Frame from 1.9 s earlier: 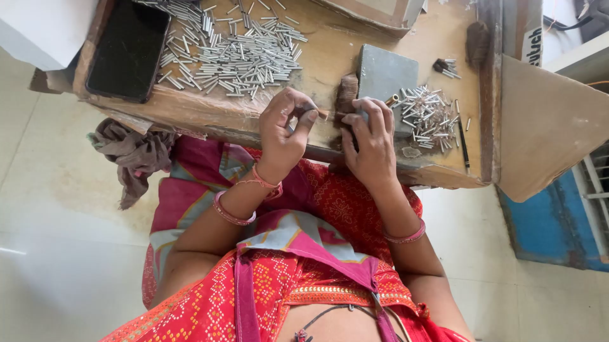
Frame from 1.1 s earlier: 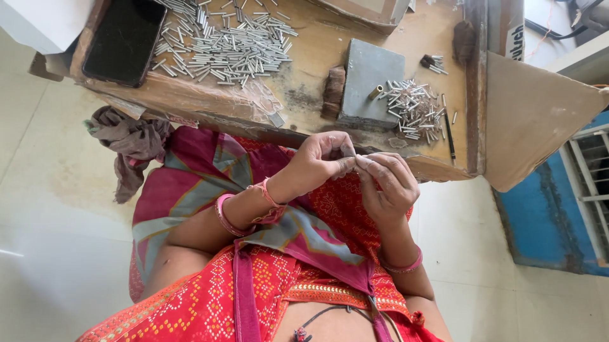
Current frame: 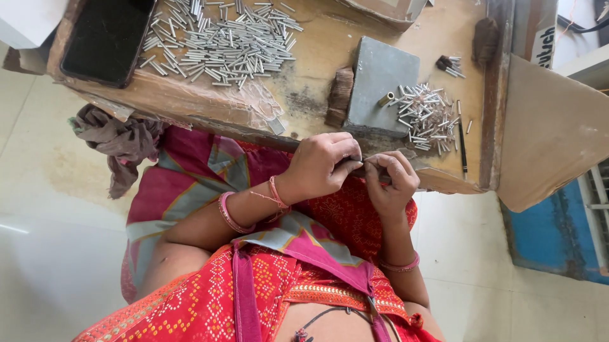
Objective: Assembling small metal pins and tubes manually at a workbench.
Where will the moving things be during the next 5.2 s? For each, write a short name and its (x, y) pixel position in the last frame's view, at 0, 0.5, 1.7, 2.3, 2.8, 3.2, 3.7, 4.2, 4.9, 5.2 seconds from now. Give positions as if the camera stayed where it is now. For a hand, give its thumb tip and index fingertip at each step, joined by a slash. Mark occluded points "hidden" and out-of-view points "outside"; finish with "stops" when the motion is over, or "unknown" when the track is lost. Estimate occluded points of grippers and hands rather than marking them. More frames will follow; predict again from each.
left hand: (358, 165)/(353, 158) (359, 167)/(355, 161) (359, 170)/(358, 163) (363, 166)/(362, 160) (358, 151)/(361, 160) (302, 106)/(310, 96) (279, 69)/(285, 53) (280, 75)/(293, 66) (362, 148)/(373, 145) (374, 164)/(383, 156)
right hand: (370, 161)/(375, 159) (373, 163)/(377, 162) (367, 169)/(372, 166) (370, 166)/(373, 163) (388, 169)/(384, 167) (414, 141)/(418, 142) (406, 143)/(408, 142) (408, 142)/(411, 143) (378, 159)/(376, 157) (387, 160)/(383, 160)

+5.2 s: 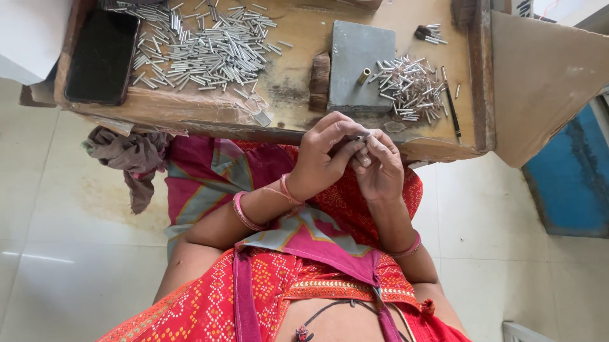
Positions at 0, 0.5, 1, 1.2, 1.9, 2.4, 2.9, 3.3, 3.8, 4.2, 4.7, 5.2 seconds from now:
small silver metal tube: (363, 138) hidden hidden hidden hidden hidden (380, 147) (378, 146) (377, 149) (375, 144) (378, 147) (380, 148)
left hand: (356, 142)/(362, 132) (362, 163)/(367, 148) (364, 170)/(371, 153) (360, 166)/(368, 155) (375, 148)/(381, 142) (372, 154)/(385, 144) (376, 150)/(372, 147) (373, 148)/(365, 144) (372, 150)/(363, 146) (373, 150)/(366, 147) (372, 147)/(366, 147) (377, 152)/(368, 153)
right hand: (376, 139)/(371, 139) (378, 152)/(375, 154) (378, 163)/(372, 157) (375, 165)/(370, 158) (381, 156)/(377, 150) (382, 157)/(382, 149) (391, 156)/(391, 148) (392, 151)/(393, 146) (389, 153)/(389, 148) (383, 150)/(386, 146) (390, 149)/(391, 143) (382, 154)/(390, 145)

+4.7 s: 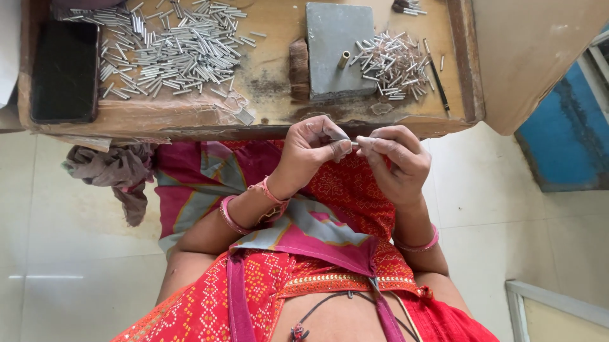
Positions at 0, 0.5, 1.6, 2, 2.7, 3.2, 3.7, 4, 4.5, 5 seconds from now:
small silver metal tube: (353, 143) (355, 143) (358, 148) (357, 147) (358, 168) (344, 131) (350, 134) (351, 139) (352, 142) (356, 142)
left hand: (348, 143)/(341, 144) (353, 147)/(344, 149) (357, 151)/(345, 146) (353, 146)/(343, 151) (359, 174)/(343, 169) (340, 129)/(333, 138) (347, 135)/(339, 145) (356, 142)/(341, 150) (357, 149)/(343, 150) (360, 148)/(348, 150)
right hand: (365, 145)/(365, 138) (358, 150)/(364, 141) (362, 148)/(369, 146) (358, 152)/(365, 147) (362, 177)/(365, 168) (344, 149)/(347, 131) (351, 141)/(352, 135) (356, 146)/(356, 138) (358, 148)/(357, 140) (361, 148)/(363, 141)

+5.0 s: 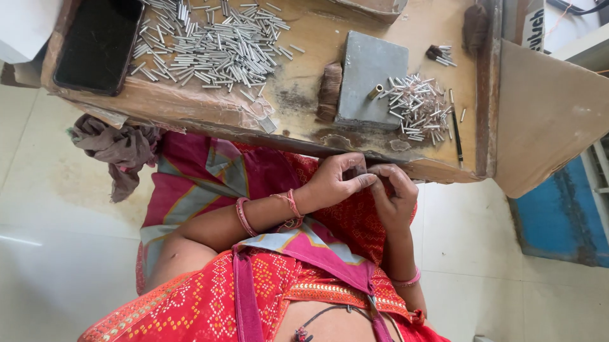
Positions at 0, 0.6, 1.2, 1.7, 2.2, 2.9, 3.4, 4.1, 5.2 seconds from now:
small silver metal tube: (371, 173) (372, 173) (370, 171) (384, 175) (375, 168) hidden hidden hidden hidden
left hand: (373, 179)/(360, 178) (378, 178)/(366, 176) (376, 184)/(368, 183) (382, 180)/(375, 177) (371, 174)/(362, 176) (419, 311)/(436, 323) (348, 218)/(373, 222) (342, 86)/(349, 69) (321, 100)/(321, 90)
right hand: (373, 179)/(377, 172) (375, 176)/(378, 172) (379, 174)/(378, 165) (388, 177)/(392, 172) (378, 175)/(383, 163) (376, 132)/(375, 129) (378, 131)/(376, 128) (384, 93)/(384, 92) (352, 98)/(355, 94)

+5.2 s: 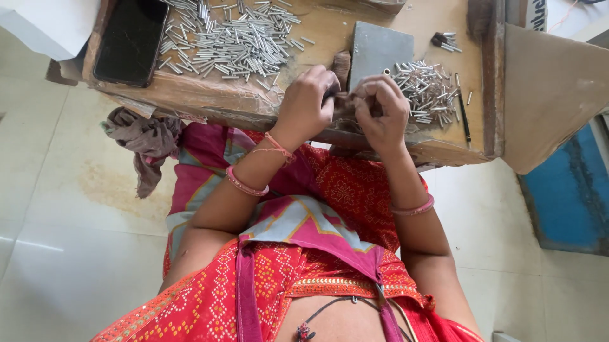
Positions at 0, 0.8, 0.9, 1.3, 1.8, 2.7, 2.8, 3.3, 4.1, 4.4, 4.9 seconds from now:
small silver metal tube: hidden hidden hidden hidden hidden (368, 123) (370, 125) (378, 135) (390, 152) (392, 161) (387, 162)
tuft of brown bristles: (350, 97) (352, 128) (361, 125) (371, 141) (366, 136) hidden hidden hidden hidden hidden (392, 163)
left hand: (332, 100)/(331, 90) (327, 110)/(343, 86) (332, 123)/(358, 104) (361, 140)/(366, 133) (361, 136)/(360, 138) (351, 124)/(365, 111) (364, 132)/(377, 120) (379, 148)/(388, 139) (383, 159)/(381, 152) (386, 164)/(375, 154) (381, 164)/(373, 159)
right hand: (362, 97)/(365, 93) (353, 132)/(357, 128) (364, 132)/(367, 130) (369, 155)/(365, 154) (368, 143)/(372, 137) (372, 138)/(374, 136) (371, 140)/(372, 138) (391, 146)/(386, 144) (405, 165)/(406, 161) (405, 165)/(405, 162) (396, 165)/(398, 164)

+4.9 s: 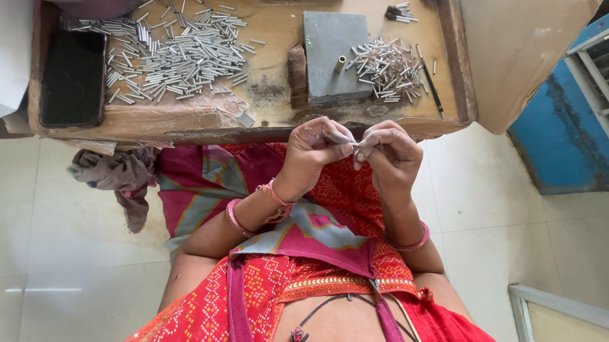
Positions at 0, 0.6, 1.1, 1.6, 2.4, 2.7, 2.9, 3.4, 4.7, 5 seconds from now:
left hand: (349, 148)/(339, 144) (351, 149)/(341, 146) (353, 149)/(341, 146) (350, 143)/(346, 143) (356, 147)/(350, 151) (358, 151)/(350, 147) (358, 151)/(350, 148) (357, 149)/(347, 152) (352, 151)/(344, 161) (354, 150)/(345, 152)
right hand: (365, 145)/(365, 144) (368, 148)/(366, 145) (365, 147)/(365, 142) (362, 153)/(369, 125) (367, 148)/(367, 140) (364, 151)/(372, 131) (366, 148)/(369, 140) (365, 148)/(371, 145) (355, 153)/(355, 150) (360, 151)/(359, 148)

